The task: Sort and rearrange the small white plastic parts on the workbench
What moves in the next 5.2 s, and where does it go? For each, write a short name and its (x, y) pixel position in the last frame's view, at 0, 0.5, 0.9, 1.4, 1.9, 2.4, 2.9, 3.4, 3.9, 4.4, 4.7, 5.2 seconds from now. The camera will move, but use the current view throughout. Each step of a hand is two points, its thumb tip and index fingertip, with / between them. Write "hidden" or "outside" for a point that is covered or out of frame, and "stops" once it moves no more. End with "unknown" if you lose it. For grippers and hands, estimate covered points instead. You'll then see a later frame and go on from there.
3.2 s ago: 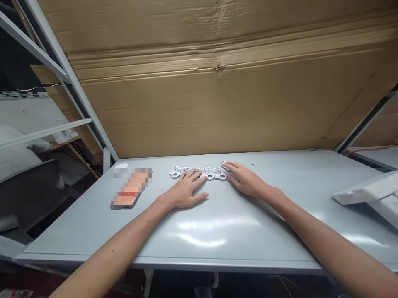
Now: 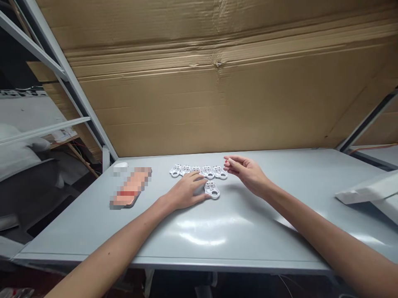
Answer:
white plastic ring part: (212, 190) (212, 190) (212, 190) (212, 190) (212, 190) (213, 191) (228, 168) (231, 170) (227, 168) stops
left hand: (210, 196)/(210, 186) (210, 196)/(210, 184) (210, 196)/(210, 184) (210, 196)/(210, 185) (209, 194)/(208, 183) (193, 176)/(190, 169) (193, 178)/(183, 168) (193, 178)/(185, 168) (192, 179)/(181, 170) (191, 180)/(183, 171) (191, 180)/(182, 173) (192, 179)/(186, 173)
right hand: (226, 159)/(225, 162) (231, 168)/(224, 163) (240, 159)/(233, 156) (236, 171)/(234, 178) (227, 178)/(217, 174) (213, 201)/(204, 191) (226, 174)/(222, 167) (233, 174)/(222, 167) (222, 183)/(217, 174) (218, 188)/(214, 175) stops

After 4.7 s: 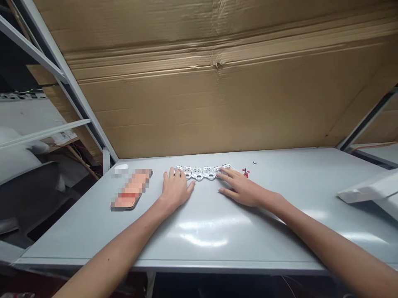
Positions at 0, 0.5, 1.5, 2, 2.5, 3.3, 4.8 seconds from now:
left hand: (192, 181)/(183, 174) (193, 180)/(186, 175) (202, 186)/(194, 173) unknown

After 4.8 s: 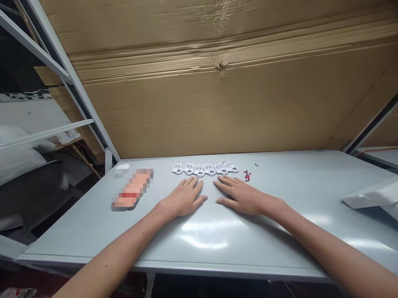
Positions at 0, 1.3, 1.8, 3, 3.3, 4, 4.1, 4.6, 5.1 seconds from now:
white plastic ring part: (178, 168) (178, 168) (176, 168) (205, 185) stops
left hand: (207, 196)/(204, 184) (180, 173)/(181, 165) (178, 171)/(175, 158) (209, 193)/(205, 178) stops
right hand: (216, 202)/(212, 185) (216, 201)/(214, 189) (245, 171)/(242, 174) (221, 171)/(220, 178) (223, 167)/(222, 171) (221, 173)/(223, 174) (221, 172)/(223, 173) (222, 173)/(227, 172) (221, 174)/(221, 178)

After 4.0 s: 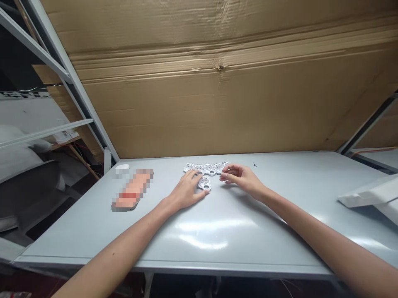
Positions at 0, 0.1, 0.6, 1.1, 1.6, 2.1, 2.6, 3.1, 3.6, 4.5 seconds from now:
white plastic ring part: (205, 184) (204, 184) (205, 184) (205, 184) (207, 185) (214, 188) (214, 190) (208, 190) (189, 187) hidden
left hand: (208, 191)/(205, 178) (208, 191)/(206, 179) (208, 191)/(205, 179) (208, 192)/(206, 178) (208, 193)/(206, 181) (210, 193)/(209, 184) (210, 195)/(209, 185) (213, 199)/(211, 184) (190, 193)/(183, 191) (185, 172)/(185, 166)
right hand: (222, 173)/(223, 174) (222, 173)/(224, 174) (222, 174)/(227, 172) (222, 174)/(221, 178) (219, 180)/(216, 181) (218, 181)/(215, 184) (219, 188)/(213, 190) (218, 195)/(207, 193) (221, 186)/(213, 186) (218, 190)/(212, 189)

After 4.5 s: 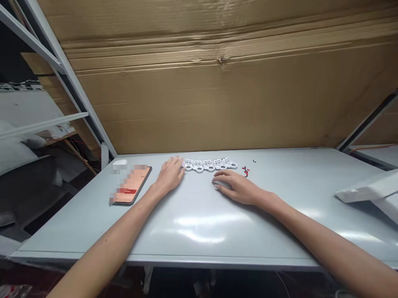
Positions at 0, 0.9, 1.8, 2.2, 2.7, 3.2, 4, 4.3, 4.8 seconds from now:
white plastic ring part: (188, 165) (189, 174) (205, 187) (207, 186) (207, 186) (207, 185) (208, 185) stops
left hand: (183, 168)/(184, 161) (196, 180)/(192, 176) (211, 196)/(207, 180) (212, 199)/(210, 179) (211, 195)/(210, 181) (210, 194)/(210, 180) (211, 195)/(210, 179) (211, 196)/(211, 183) (214, 196)/(214, 184)
right hand: (217, 185)/(211, 185) (244, 168)/(244, 171) (235, 161)/(237, 164) (232, 162)/(232, 163) (220, 173)/(216, 172) (220, 171)/(218, 170) (219, 172)/(217, 173) (216, 179)/(212, 181) (213, 184)/(209, 187)

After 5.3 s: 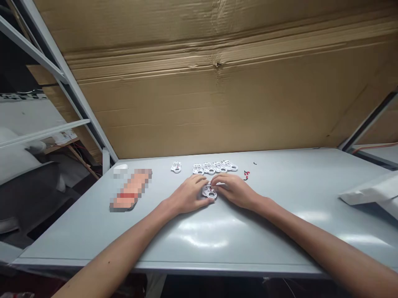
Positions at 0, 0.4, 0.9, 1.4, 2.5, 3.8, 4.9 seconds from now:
white plastic ring part: (210, 192) (209, 192) (193, 184) (186, 165) hidden (186, 166) (186, 166)
white plastic ring part: (198, 169) (198, 169) (198, 169) (198, 169) (199, 172) (205, 190) (206, 191)
left hand: (214, 201)/(214, 188) (214, 201)/(213, 188) (199, 192)/(194, 181) (191, 171)/(188, 161) (203, 180)/(203, 166) (210, 198)/(210, 187) (210, 199)/(210, 187)
right hand: (214, 186)/(209, 190) (215, 187)/(211, 192) (214, 194)/(205, 189) (215, 194)/(211, 196) (248, 175)/(245, 176) (225, 167)/(222, 162) (216, 175)/(216, 181)

